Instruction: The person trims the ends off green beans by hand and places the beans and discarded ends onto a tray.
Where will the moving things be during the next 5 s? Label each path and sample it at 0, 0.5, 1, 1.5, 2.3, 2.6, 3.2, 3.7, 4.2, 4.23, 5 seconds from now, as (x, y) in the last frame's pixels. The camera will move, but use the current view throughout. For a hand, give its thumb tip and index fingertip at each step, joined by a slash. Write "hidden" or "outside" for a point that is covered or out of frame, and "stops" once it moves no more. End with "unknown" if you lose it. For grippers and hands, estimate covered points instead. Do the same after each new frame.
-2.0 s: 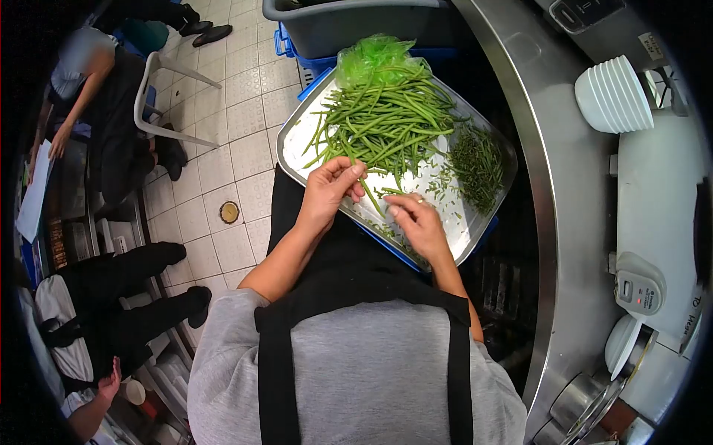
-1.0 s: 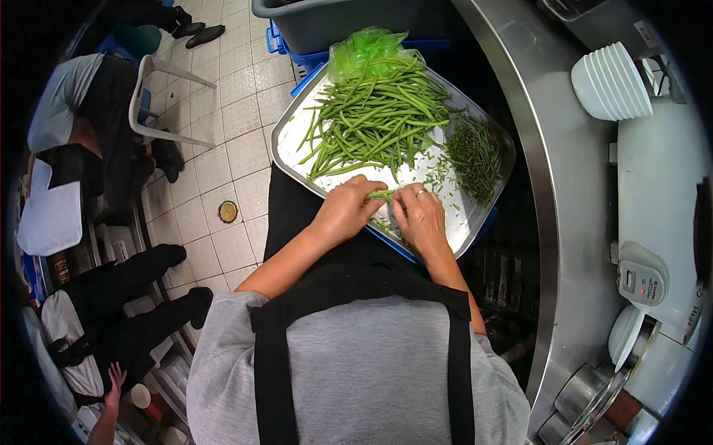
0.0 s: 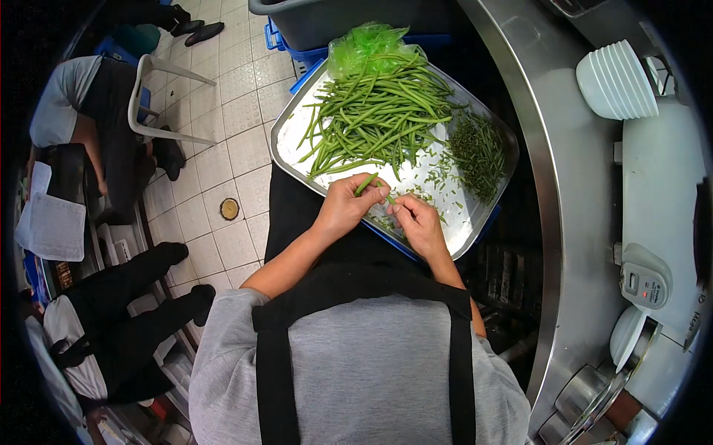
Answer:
bunch of green beans: (369, 185) (356, 180) (383, 203) (375, 190) (360, 190) (346, 186) (373, 202) (376, 201) (354, 181) (354, 181) (338, 185)
left hand: (387, 191)/(386, 191) (371, 185)/(374, 186) (388, 210)/(386, 205) (390, 194)/(390, 195) (372, 188)/(373, 198) (358, 187)/(355, 181) (378, 208)/(376, 201) (391, 206)/(385, 205) (371, 179)/(375, 177) (373, 182)/(376, 179) (360, 185)/(355, 191)
right hand: (395, 208)/(393, 209) (398, 182)/(404, 181) (407, 207)/(407, 202) (412, 195)/(405, 198) (380, 177)/(379, 167) (375, 189)/(378, 185) (392, 207)/(393, 203) (417, 189)/(411, 194) (395, 209)/(385, 213) (396, 209)/(385, 214) (367, 180)/(371, 175)

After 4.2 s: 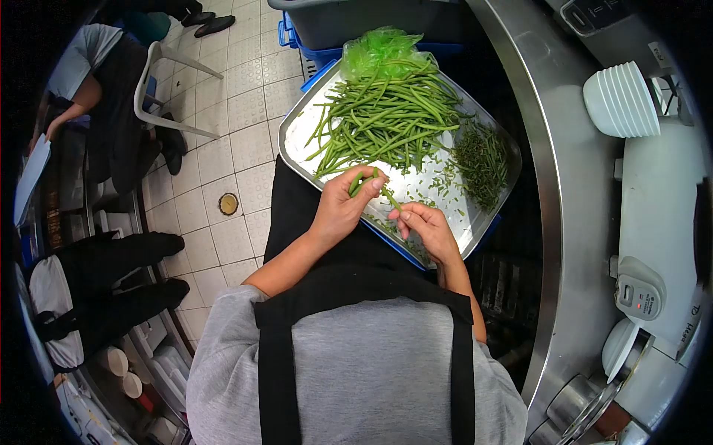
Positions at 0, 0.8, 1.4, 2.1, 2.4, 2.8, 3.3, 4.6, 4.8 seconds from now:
bunch of green beans: (362, 182) (346, 185) (381, 202) (398, 200) (380, 183) (362, 174) (357, 194) (293, 182) (306, 177)
left hand: (382, 184)/(385, 181) (368, 186)/(362, 192) (382, 211)/(377, 205) (409, 207)/(405, 201) (387, 183)/(389, 179) (367, 172)/(370, 169) (368, 194)/(372, 186) (313, 169)/(317, 177) (327, 170)/(332, 171)
right hand: (401, 212)/(389, 216) (373, 182)/(377, 178) (400, 207)/(401, 203) (434, 192)/(435, 180) (403, 214)/(400, 211) (398, 211)/(394, 216) (415, 200)/(418, 197) (430, 206)/(424, 192) (393, 206)/(390, 195)

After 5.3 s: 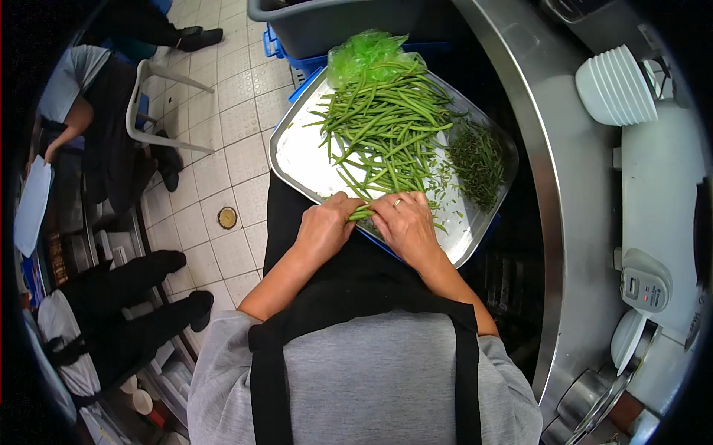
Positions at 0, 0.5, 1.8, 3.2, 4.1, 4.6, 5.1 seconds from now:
bunch of green beans: (359, 212) (373, 217) (331, 189) (358, 187) (358, 187) (380, 204) (386, 209)
left hand: (354, 219)/(361, 202) (379, 224)/(382, 213) (349, 181)/(352, 188) (380, 188)/(385, 190) (375, 187)/(372, 195) (401, 211)/(404, 205) (403, 217)/(400, 223)
right hand: (375, 216)/(375, 210) (398, 216)/(398, 210) (420, 198)/(418, 204) (395, 220)/(388, 214) (431, 196)/(434, 182) (418, 218)/(418, 206) (419, 213)/(421, 209)

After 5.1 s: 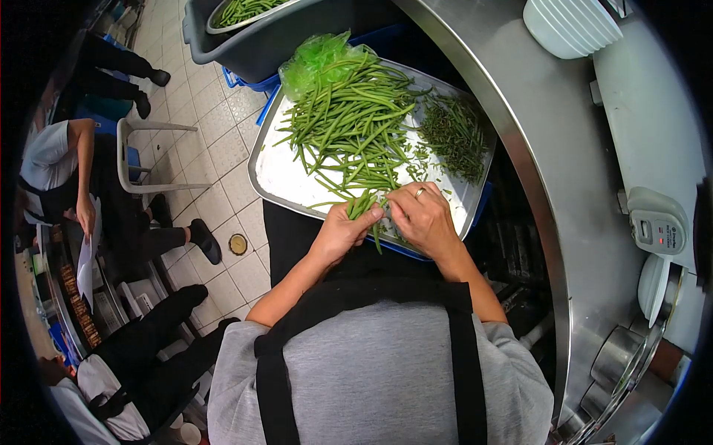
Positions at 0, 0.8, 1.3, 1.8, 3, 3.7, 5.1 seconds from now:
bunch of green beans: (361, 206) (350, 210) (339, 202) (375, 216) (321, 202) (377, 230) (338, 195)
left hand: (380, 209)/(380, 216) (367, 209)/(370, 208) (362, 206)/(358, 204) (378, 219)/(378, 209) (342, 199)/(345, 195) (385, 237)/(385, 223) (350, 196)/(355, 194)
right hand: (394, 202)/(394, 197) (402, 206)/(395, 212) (400, 196)/(407, 190) (397, 217)/(400, 211) (422, 194)/(416, 201) (407, 234)/(408, 228) (387, 224)/(390, 234)

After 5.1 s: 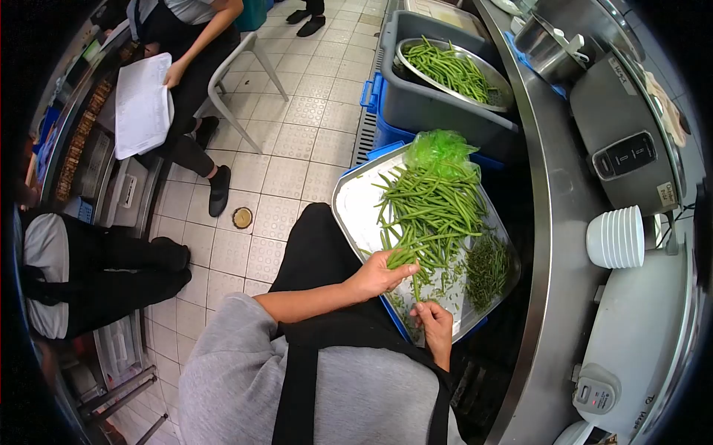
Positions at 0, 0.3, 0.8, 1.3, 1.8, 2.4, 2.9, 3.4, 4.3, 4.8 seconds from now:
bunch of green beans: (401, 260) (407, 267) (401, 238) hidden hidden hidden hidden hidden hidden hidden
green bean: hidden hidden hidden hidden hidden hidden hidden (397, 280) (397, 278) (415, 302)
left hand: (416, 269)/(417, 269) (423, 277)/(422, 279) (419, 227)/(419, 234) (464, 66)/(458, 72) (355, 190)/(357, 181) (350, 186)/(355, 183) (352, 184)/(356, 181) (352, 186)/(356, 182) (400, 275)/(400, 268) (407, 308)/(412, 302)
right hand: (416, 303)/(411, 312) (419, 308)/(411, 314) (451, 307)/(451, 306) (451, 309)/(452, 307) (454, 307)/(454, 303) (480, 290)/(475, 294) (480, 289)/(477, 293) (477, 288)/(474, 292) (464, 292)/(473, 278) (418, 312)/(423, 309)

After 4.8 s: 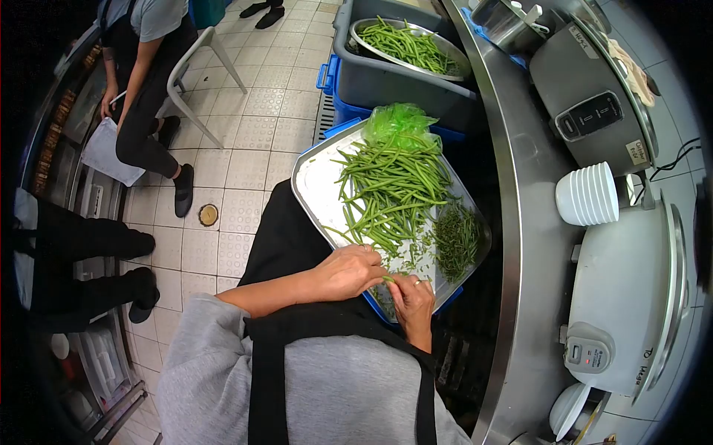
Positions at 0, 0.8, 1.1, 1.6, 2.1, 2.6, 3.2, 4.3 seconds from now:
green bean: (387, 278) (399, 282) (400, 294) (392, 262) (393, 285) hidden hidden hidden
green bean: hidden hidden hidden hidden hidden (380, 220) (378, 271) (393, 259)
left hand: (377, 281)/(381, 274) (390, 289)/(389, 283) (390, 298)/(389, 293) (386, 264)/(391, 260) (386, 285)/(395, 281) (371, 218)/(372, 212) (367, 269)/(365, 261) (385, 254)/(387, 252)
right hand: (389, 284)/(394, 280) (405, 281)/(401, 281) (427, 273)/(422, 270) (394, 285)/(386, 283) (426, 263)/(420, 268) (400, 274)/(398, 267) (390, 270)/(389, 262) (401, 267)/(392, 269)

